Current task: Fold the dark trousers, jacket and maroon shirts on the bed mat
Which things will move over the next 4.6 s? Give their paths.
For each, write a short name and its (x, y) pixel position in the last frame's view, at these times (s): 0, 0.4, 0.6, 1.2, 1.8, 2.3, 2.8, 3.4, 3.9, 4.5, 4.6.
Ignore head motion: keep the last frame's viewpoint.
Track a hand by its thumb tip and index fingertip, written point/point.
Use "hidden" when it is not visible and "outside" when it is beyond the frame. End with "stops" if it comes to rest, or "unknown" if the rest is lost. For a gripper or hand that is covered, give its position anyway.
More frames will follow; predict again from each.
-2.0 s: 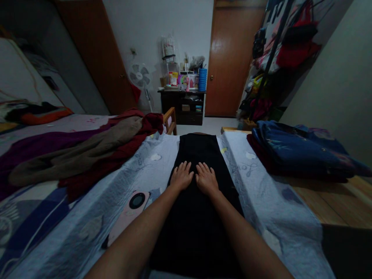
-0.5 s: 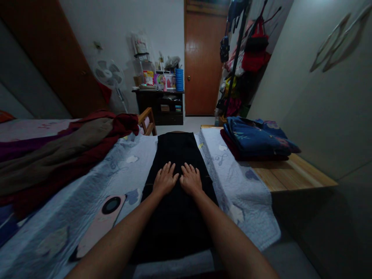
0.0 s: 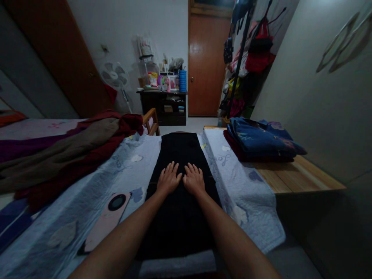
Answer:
left hand: (180, 175)/(178, 165) (180, 175)/(178, 164) (180, 174)/(178, 165) (181, 174)/(178, 164) (181, 174)/(178, 165) (181, 174)/(178, 164) (181, 175)/(178, 165) (179, 174)/(176, 165) (179, 152)/(176, 148) (179, 149)/(177, 144) (179, 149)/(177, 144)
right hand: (184, 176)/(185, 166) (185, 176)/(185, 166) (185, 175)/(185, 166) (185, 176)/(185, 166) (185, 176)/(185, 166) (185, 176)/(185, 167) (186, 174)/(184, 168) (179, 164)/(179, 157) (178, 164)/(179, 157) (179, 162)/(179, 158) (184, 154)/(182, 154)

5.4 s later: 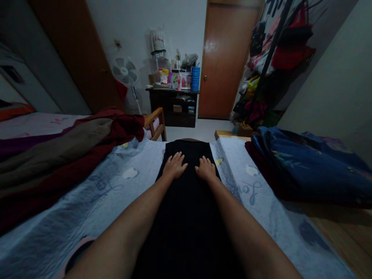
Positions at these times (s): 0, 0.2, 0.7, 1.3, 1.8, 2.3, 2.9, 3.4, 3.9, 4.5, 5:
left hand: (186, 164)/(184, 156) (186, 165)/(184, 156) (186, 165)/(184, 156) (184, 164)/(184, 155) (194, 202)/(190, 186) (193, 243)/(191, 212) (181, 278)/(184, 237) outside/(184, 245) outside/(184, 257) outside outside
right hand: (196, 167)/(199, 159) (194, 167)/(199, 159) (195, 167)/(198, 163) (197, 170)/(200, 162) (200, 169)/(200, 165) (190, 190)/(195, 180) (185, 225)/(186, 204) (186, 238)/(186, 213) (187, 257)/(185, 227) outside/(180, 255) outside

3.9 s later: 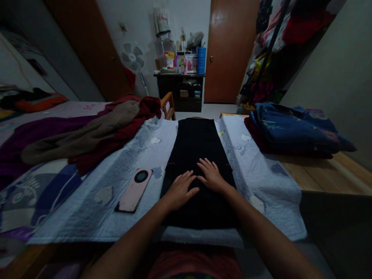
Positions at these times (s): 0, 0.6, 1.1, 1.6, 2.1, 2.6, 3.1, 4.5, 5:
black buttoned jacket: (198, 169) (198, 169) (198, 169) (198, 169) (198, 169) (198, 169) (200, 167) (195, 160) (204, 148)
left hand: (198, 190)/(197, 177) (195, 196)/(196, 184) (189, 200)/(193, 191) (193, 229)/(198, 198) (188, 224)/(199, 196) (193, 218)/(199, 202) (193, 210)/(198, 208) (197, 157)/(204, 154) (166, 123)/(183, 131)
right hand: (198, 176)/(196, 165) (198, 187)/(195, 176) (201, 190)/(193, 184) (203, 200)/(196, 196) (205, 221)/(197, 198) (207, 231)/(198, 195) (207, 214)/(196, 195) (211, 163)/(199, 158) (209, 132)/(202, 128)

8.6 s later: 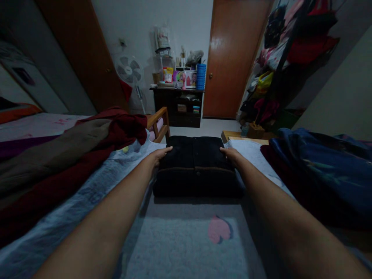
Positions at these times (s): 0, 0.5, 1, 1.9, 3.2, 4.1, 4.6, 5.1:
black buttoned jacket: (198, 165) (198, 166) (197, 167) (197, 168) hidden (199, 162) (194, 231) outside
left hand: (177, 148)/(176, 154) (170, 173)/(172, 170) (170, 174)/(160, 163) (193, 167)/(188, 157) unknown
right hand: (220, 149)/(220, 152) (226, 173)/(224, 175) (224, 176)/(230, 168) (196, 167)/(199, 159) unknown

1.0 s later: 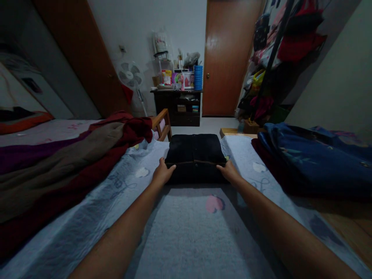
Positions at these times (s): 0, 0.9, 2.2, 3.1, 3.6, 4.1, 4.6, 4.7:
black buttoned jacket: (196, 159) (196, 160) hidden (197, 154) (192, 193) (190, 253) (189, 257) (189, 257)
left hand: (174, 165)/(165, 157) (193, 159)/(188, 152) unknown
right hand: (218, 165)/(224, 159) (195, 159)/(198, 153) unknown

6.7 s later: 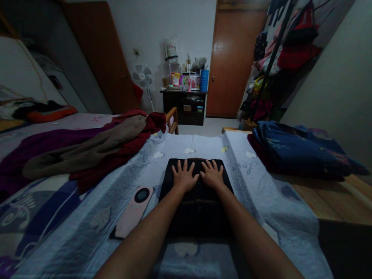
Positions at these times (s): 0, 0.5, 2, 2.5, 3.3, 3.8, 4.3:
right hand: (202, 173)/(202, 163) (200, 177)/(201, 166) (204, 173)/(204, 164) (206, 169)/(209, 161) (200, 182)/(200, 171) stops

